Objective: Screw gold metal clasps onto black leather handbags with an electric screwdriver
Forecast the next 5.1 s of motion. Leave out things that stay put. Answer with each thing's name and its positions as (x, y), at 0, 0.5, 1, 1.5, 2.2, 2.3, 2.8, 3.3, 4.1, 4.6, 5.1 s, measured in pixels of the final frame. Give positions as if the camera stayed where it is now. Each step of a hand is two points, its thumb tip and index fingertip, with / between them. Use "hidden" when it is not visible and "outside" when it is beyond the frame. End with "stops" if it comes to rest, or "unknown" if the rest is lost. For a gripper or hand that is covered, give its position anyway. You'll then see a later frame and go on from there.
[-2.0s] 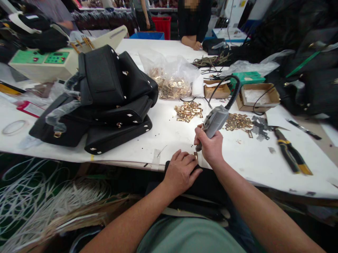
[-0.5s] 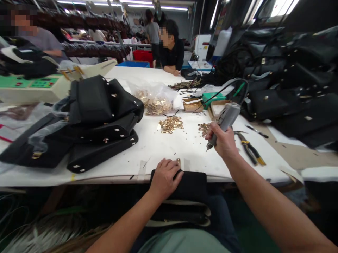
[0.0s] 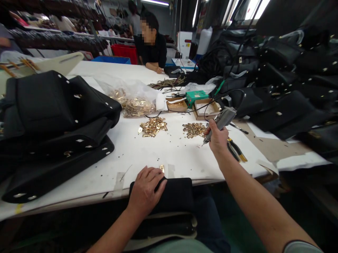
grey electric screwdriver: (220, 123) (215, 122) (213, 123) (167, 147) (162, 148) (162, 148) (165, 145) (162, 144) (168, 146) (167, 150) (156, 153)
black leather handbag: (169, 200) (169, 200) (170, 202) (168, 208) (167, 209) (167, 209) (166, 208) (166, 207) (166, 206) (167, 205) (168, 209)
right hand: (210, 119)/(212, 126) (207, 120)/(209, 125) (204, 119)/(207, 125) (162, 142)/(167, 147) (159, 143)/(163, 150) (160, 144)/(164, 150) (162, 141)/(166, 147) (157, 146)/(161, 152) (165, 146)/(167, 156) (160, 154)/(163, 161) (147, 160)/(156, 166)

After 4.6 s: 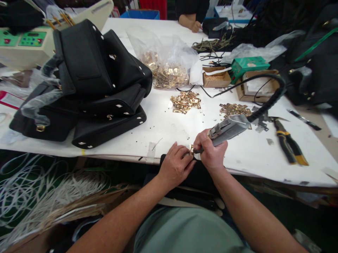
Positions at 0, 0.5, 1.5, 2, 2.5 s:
grey electric screwdriver: (224, 132) (203, 130) (218, 110) (193, 128) (204, 137)
black leather handbag: (196, 183) (197, 186) (195, 189) (196, 181) (254, 243)
left hand: (193, 162)/(195, 159) (194, 162)/(196, 160) (191, 168)/(194, 160) (188, 166)/(184, 164) (255, 208)/(266, 199)
right hand: (200, 133)/(201, 141) (183, 137)/(191, 145) (198, 118)/(198, 126) (200, 136)/(199, 124) outside/(258, 191)

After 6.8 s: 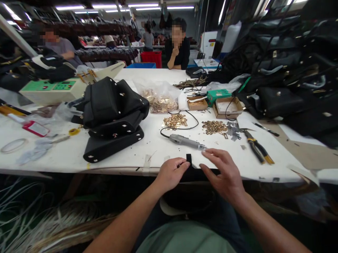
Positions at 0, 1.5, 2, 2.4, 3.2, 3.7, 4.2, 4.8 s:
black leather handbag: (191, 190) (191, 173) (192, 173) (190, 181) (192, 198) (189, 195) stops
gold metal clasp: hidden (182, 119) (184, 120) (184, 134) (192, 164) (193, 172) (191, 175) (192, 175)
left hand: (189, 163)/(186, 172) (184, 157)/(186, 159) (184, 157)/(186, 158) (183, 161)/(186, 161) (190, 175)/(193, 172) (188, 180)/(192, 177) stops
right hand: (202, 164)/(200, 153) (183, 120)/(183, 120) (184, 121)/(184, 122) (192, 138)/(189, 138) (197, 166)/(195, 164) (201, 174)/(198, 174) (197, 180)/(194, 181) (198, 180)/(192, 180)

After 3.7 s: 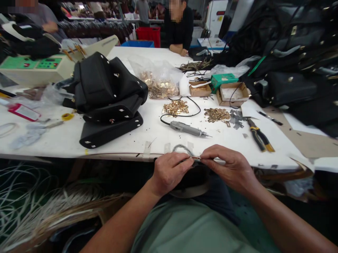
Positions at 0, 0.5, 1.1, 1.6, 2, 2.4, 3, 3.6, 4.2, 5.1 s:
black leather handbag: (190, 181) (191, 179) (192, 179) (191, 178) (189, 178) (189, 178) (190, 178) (192, 183) (188, 182) (189, 174)
gold metal clasp: (196, 159) (193, 162) (194, 162) (195, 164) (195, 161) (191, 155) (192, 154) (190, 165) (185, 149) (184, 145)
left hand: (189, 166)/(194, 163) (189, 167)/(194, 166) (191, 165)/(194, 165) (194, 166)/(197, 165) (192, 163)/(195, 164) (191, 158)/(193, 159) (189, 159)/(195, 155) (186, 177)/(188, 172) (185, 158)/(182, 152) (185, 155)/(187, 151)
right hand: (203, 161)/(201, 161) (200, 166)/(196, 167) (201, 166)/(194, 167) (200, 165)/(193, 166) (199, 162)/(194, 162) (195, 157)/(192, 156) (196, 151)/(194, 151) (198, 166)/(192, 167) (186, 146)/(186, 147) (187, 142)/(185, 142)

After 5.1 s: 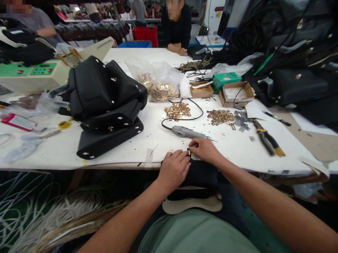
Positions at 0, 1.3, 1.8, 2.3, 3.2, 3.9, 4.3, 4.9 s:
gold clasp backing plate: hidden hidden hidden hidden (211, 121) (197, 153) (197, 151) (188, 151)
left hand: (190, 164)/(192, 158) (189, 167)/(191, 159) (189, 168)/(191, 161) (190, 171)/(192, 160) (191, 167)/(193, 159) stops
right hand: (191, 149)/(189, 149) (192, 154)/(189, 148) (191, 152)/(189, 146) (190, 154)/(188, 149) (213, 122)/(215, 123) (199, 156)/(195, 149) (198, 154)/(196, 152) (190, 148)/(190, 151)

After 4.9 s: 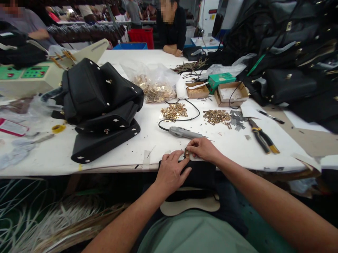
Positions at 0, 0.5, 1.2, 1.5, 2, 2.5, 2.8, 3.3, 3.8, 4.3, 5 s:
grey electric screwdriver: (185, 134) (185, 134) (185, 134) (185, 134) (185, 134) (185, 134) (185, 134) (185, 134) (185, 122) (248, 110) (244, 107)
right hand: (188, 148)/(187, 151) (186, 149)/(187, 151) (188, 149)/(187, 151) (190, 149)/(187, 151) (189, 149)/(186, 150) (189, 148)/(186, 149) (208, 138)/(205, 138) (217, 128)/(216, 129) (192, 129)/(192, 128) (237, 103)/(237, 109) (237, 98)/(236, 105)

